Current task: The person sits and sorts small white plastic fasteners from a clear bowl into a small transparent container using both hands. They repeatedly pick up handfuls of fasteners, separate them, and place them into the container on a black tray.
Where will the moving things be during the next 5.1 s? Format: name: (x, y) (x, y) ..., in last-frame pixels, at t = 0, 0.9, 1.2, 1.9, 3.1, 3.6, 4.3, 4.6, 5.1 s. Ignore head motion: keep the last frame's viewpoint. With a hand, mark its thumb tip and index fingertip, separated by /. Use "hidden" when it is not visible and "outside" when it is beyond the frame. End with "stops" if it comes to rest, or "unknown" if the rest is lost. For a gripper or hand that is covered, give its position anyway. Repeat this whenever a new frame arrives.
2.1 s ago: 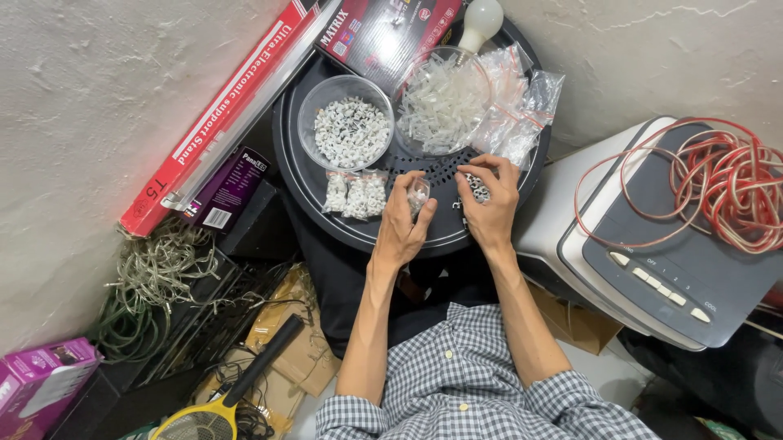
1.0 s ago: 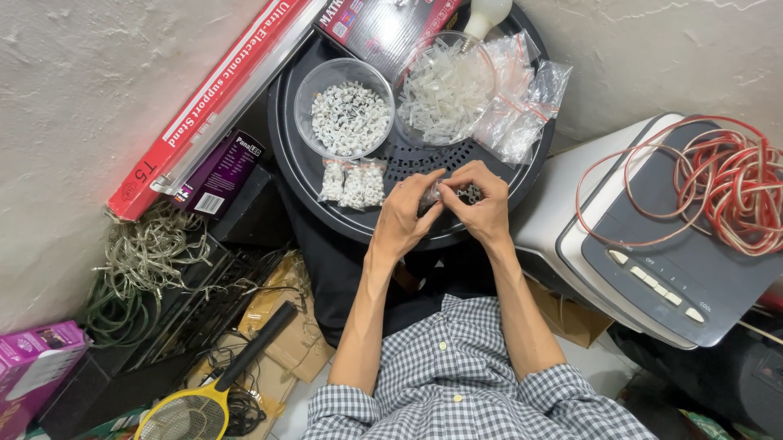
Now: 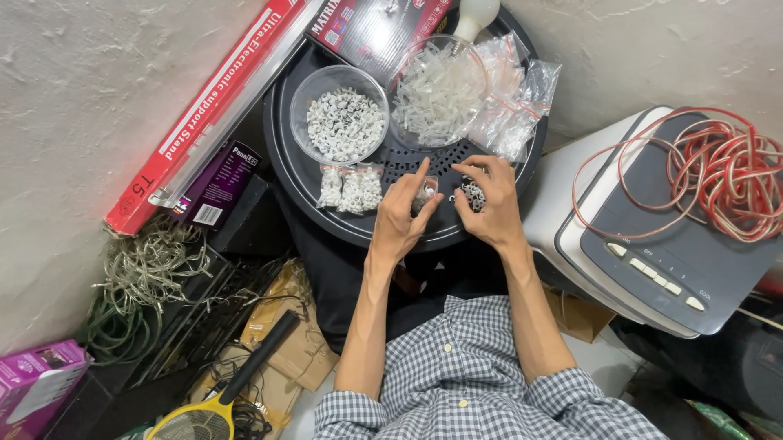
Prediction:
left hand: (441, 196)/(428, 158) (443, 198)/(430, 162) (443, 200)/(430, 163) (441, 202)/(434, 166) (440, 197)/(428, 162) (436, 198)/(429, 161) (426, 192)/(425, 156) stops
right hand: (456, 187)/(452, 165) (462, 180)/(453, 173) (481, 161)/(472, 152) (438, 185)/(440, 171) (472, 174)/(451, 177) (427, 201)/(421, 196) (459, 182)/(441, 168) (451, 209)/(454, 173) (455, 179)/(451, 176)

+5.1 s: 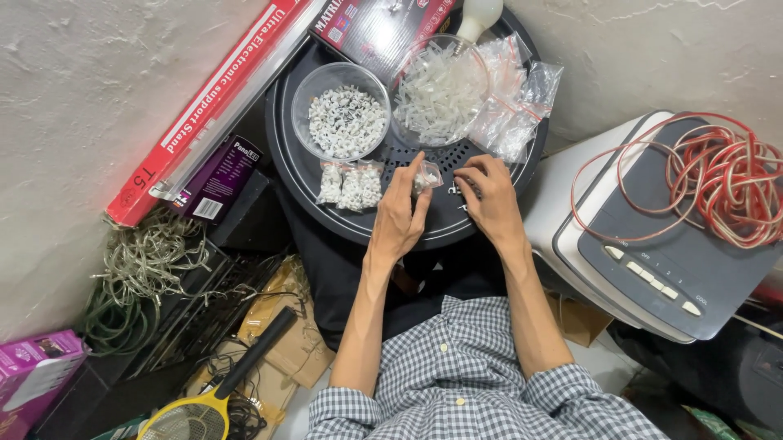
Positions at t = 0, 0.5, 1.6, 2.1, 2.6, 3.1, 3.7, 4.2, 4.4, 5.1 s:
handful of white plastic fasteners: (470, 189) (467, 185) (456, 178) (456, 178) (456, 178) (453, 175) (462, 191) (455, 184) (452, 181) (464, 187)
left hand: (428, 188)/(424, 151) (429, 188)/(424, 151) (445, 196)/(432, 158) (448, 201)/(436, 177) (441, 198)/(429, 179) (442, 201)/(429, 177) (436, 198)/(429, 172) stops
right hand: (456, 178)/(452, 175) (468, 186)/(464, 172) (456, 168)/(459, 162) (444, 181)/(451, 174) (447, 178)/(451, 172) (455, 168)/(457, 157) (438, 184)/(440, 180) (437, 182)/(435, 170) (451, 168)/(453, 157) (436, 185)/(445, 166)

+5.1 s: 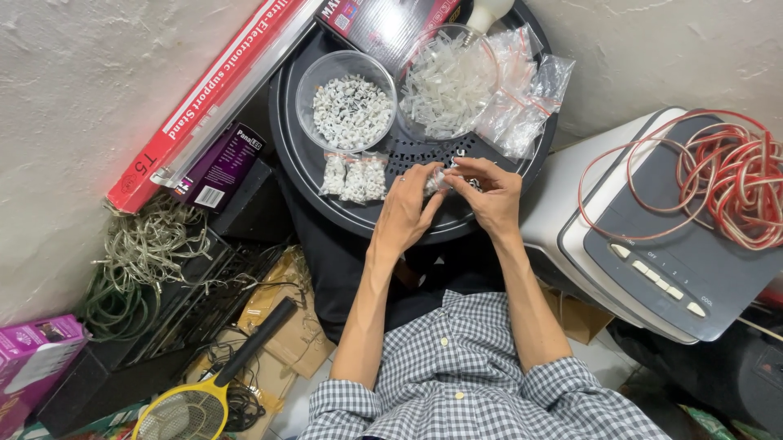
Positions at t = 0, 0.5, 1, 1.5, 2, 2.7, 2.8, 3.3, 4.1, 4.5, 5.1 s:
handful of white plastic fasteners: (471, 182) (468, 180) (462, 177) (462, 177) (462, 177) (462, 177) (462, 177) (462, 177) (455, 173) (453, 177) (467, 179)
left hand: (445, 192)/(442, 165) (447, 191)/(442, 163) (445, 192)/(443, 164) (444, 192)/(444, 164) (445, 192)/(444, 162) (445, 193)/(442, 164) (444, 191)/(442, 162) (443, 190)/(442, 162) (440, 188)/(423, 145) (443, 188)/(433, 164) (446, 189)/(434, 155)
right hand: (442, 179)/(453, 160) (452, 170)/(453, 162) (443, 176)/(449, 168) (440, 178)/(443, 167) (451, 174)/(440, 171) (453, 175)/(432, 176) (461, 175)/(438, 168) (457, 175)/(433, 178) (444, 170)/(449, 150) (446, 168)/(444, 156) (458, 165)/(451, 154)

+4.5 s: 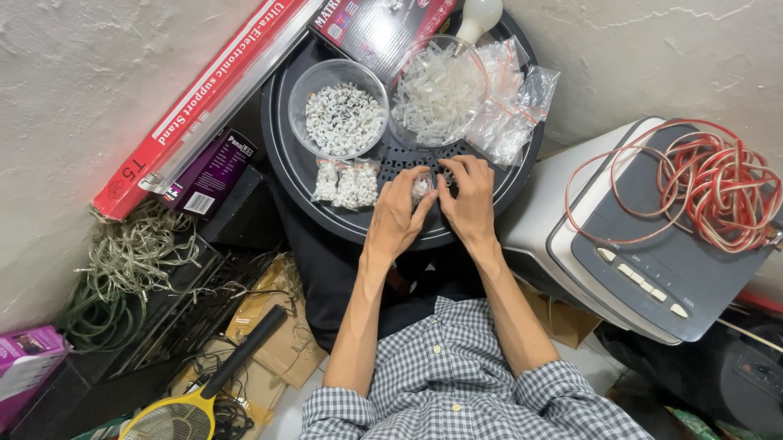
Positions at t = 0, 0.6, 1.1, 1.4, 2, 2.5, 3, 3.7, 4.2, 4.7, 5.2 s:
handful of white plastic fasteners: (449, 182) (462, 184) (463, 192) (463, 192) (463, 192) (463, 192) (463, 192) (463, 192) (460, 191) (456, 191) (467, 182)
left hand: (437, 193)/(428, 170) (440, 194)/(429, 161) (439, 201)/(435, 165) (438, 201)/(435, 165) (437, 202)/(435, 169) (437, 201)/(437, 167) (437, 194)/(428, 162) (438, 196)/(427, 161) (436, 196)/(430, 161) (424, 192)/(417, 152) (432, 187)/(422, 152)
right hand: (439, 174)/(438, 162) (451, 172)/(445, 161) (442, 185)/(445, 177) (437, 183)/(437, 173) (434, 188)/(433, 187) (453, 190)/(437, 179) (461, 179)/(446, 166) (443, 177)/(444, 175) (446, 178)/(445, 169) (454, 194)/(443, 167) (454, 176)/(447, 170)

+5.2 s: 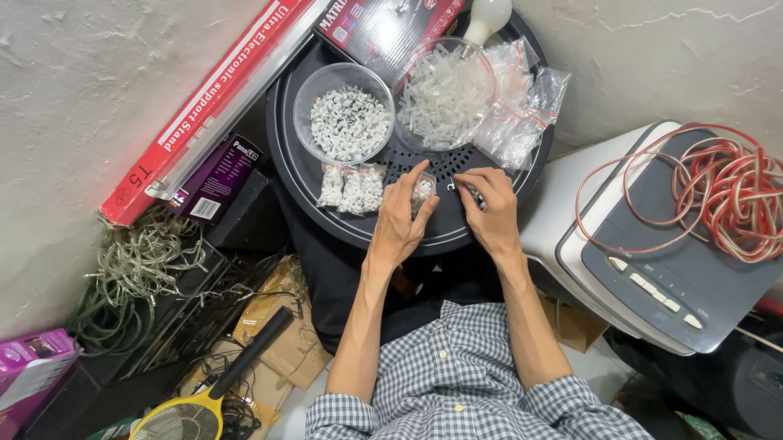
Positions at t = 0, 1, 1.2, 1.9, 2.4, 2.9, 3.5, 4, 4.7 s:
small clear zip bag: (423, 188) (438, 200) (436, 200) (432, 200) (430, 202) stops
left hand: (438, 197)/(428, 161) (449, 210)/(445, 174) (449, 210)/(445, 174) (446, 207)/(436, 170) (440, 205)/(432, 168) (438, 206)/(432, 170) (446, 207)/(439, 176) (439, 201)/(431, 173) (440, 202)/(431, 173)
right hand: (460, 184)/(453, 178) (439, 194)/(449, 174) (441, 191)/(445, 178) (452, 183)/(453, 184) (441, 190)/(440, 191) (441, 188)/(438, 193) (462, 178)/(463, 178) (445, 188)/(448, 181) (462, 178)/(464, 175)

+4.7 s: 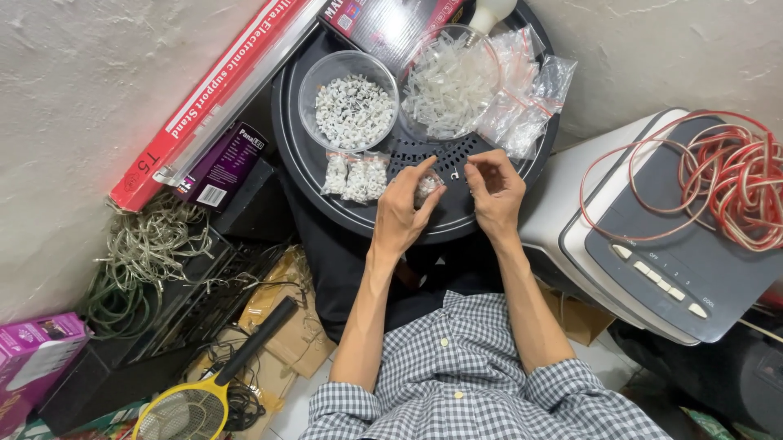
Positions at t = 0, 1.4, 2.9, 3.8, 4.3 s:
small clear zip bag: (429, 186) (364, 194) stops
left hand: (444, 188)/(435, 158) (415, 181)/(414, 165) (432, 184)/(436, 176) (421, 185)/(439, 159) (441, 195)/(448, 173)
right hand: (466, 164)/(468, 161) (486, 156)/(480, 159) (481, 151)/(481, 130) (428, 185)/(430, 176) (440, 189)/(436, 193)

